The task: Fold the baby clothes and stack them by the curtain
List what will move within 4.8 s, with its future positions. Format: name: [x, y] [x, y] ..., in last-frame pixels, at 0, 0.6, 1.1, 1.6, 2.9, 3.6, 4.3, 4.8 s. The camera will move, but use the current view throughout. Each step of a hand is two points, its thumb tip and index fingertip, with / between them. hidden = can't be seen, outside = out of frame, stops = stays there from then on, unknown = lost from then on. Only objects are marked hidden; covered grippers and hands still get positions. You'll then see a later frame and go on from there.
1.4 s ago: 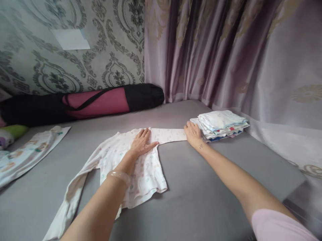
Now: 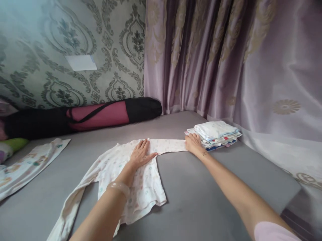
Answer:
left hand: [156, 154]/[150, 141] [156, 153]/[153, 143] [156, 154]/[152, 142] [156, 154]/[152, 144] [27, 213]/[44, 190] [50, 177]/[51, 184] [21, 185]/[22, 190] [16, 195]/[19, 187]
right hand: [186, 141]/[186, 139] [186, 138]/[185, 138] [165, 146]/[168, 139] [180, 146]/[181, 139] [141, 152]/[145, 144] [117, 144]/[115, 145] [93, 165]/[99, 153] [92, 165]/[99, 153]

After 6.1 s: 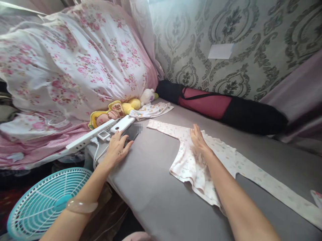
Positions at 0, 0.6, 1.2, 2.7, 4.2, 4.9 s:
left hand: [132, 142]/[129, 138] [170, 133]/[171, 131] [202, 133]/[200, 133] [180, 165]/[170, 164] [228, 198]/[229, 199] [239, 225]/[241, 204]
right hand: [191, 129]/[194, 125] [243, 151]/[238, 147] [221, 143]/[220, 143] [235, 209]/[235, 217] [244, 176]/[234, 172] [239, 174]/[234, 174]

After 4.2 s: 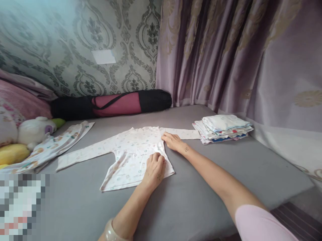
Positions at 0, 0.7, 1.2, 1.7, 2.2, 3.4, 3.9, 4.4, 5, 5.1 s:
left hand: [163, 162]/[164, 162] [173, 172]/[171, 158] [183, 182]/[175, 163] [190, 207]/[191, 199] [109, 155]/[109, 161] [119, 151]/[114, 154] [116, 150]/[113, 152] [115, 164]/[116, 161] [104, 187]/[111, 176] [103, 186]/[111, 177]
right hand: [166, 139]/[162, 141] [164, 140]/[164, 142] [162, 136]/[160, 136] [152, 160]/[151, 148] [126, 182]/[126, 187] [105, 197]/[107, 199] [104, 195]/[105, 192] [126, 155]/[122, 159] [128, 154]/[132, 144] [125, 159]/[128, 147]

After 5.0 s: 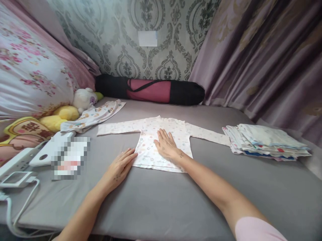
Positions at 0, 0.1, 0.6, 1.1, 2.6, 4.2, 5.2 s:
left hand: [133, 162]/[138, 155] [133, 162]/[137, 156] [121, 163]/[127, 152] [148, 144]/[152, 139] [134, 161]/[139, 150] [185, 129]/[186, 127] unknown
right hand: [155, 141]/[158, 132] [151, 144]/[154, 134] [123, 168]/[128, 153] [160, 144]/[159, 136] [198, 172]/[190, 160] [228, 127]/[227, 128] [195, 109]/[193, 109]

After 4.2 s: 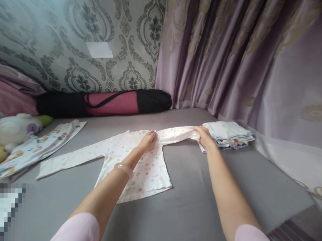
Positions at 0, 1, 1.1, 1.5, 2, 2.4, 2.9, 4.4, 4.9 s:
right hand: [193, 129]/[193, 129] [159, 118]/[158, 118] [157, 118]/[156, 118] [127, 132]/[128, 134] [151, 134]/[148, 129] [140, 138]/[144, 130] [143, 136]/[149, 130] [142, 138]/[150, 132] [147, 137]/[154, 131]

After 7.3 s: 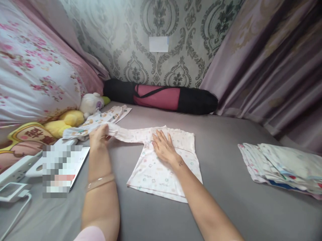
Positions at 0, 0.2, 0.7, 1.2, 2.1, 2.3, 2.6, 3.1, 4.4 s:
left hand: [109, 126]/[108, 124] [110, 118]/[111, 112] [134, 107]/[139, 106] [148, 126]/[151, 125] [158, 135]/[155, 130] [157, 135]/[155, 130] [157, 135]/[155, 129] [162, 138]/[162, 132] [161, 136]/[159, 131]
right hand: [154, 143]/[152, 134] [147, 147]/[145, 140] [164, 131]/[157, 129] [177, 129]/[168, 132] [186, 136]/[186, 130] [187, 137]/[187, 132] [193, 137]/[188, 133] [164, 141]/[163, 133] [193, 138]/[189, 133]

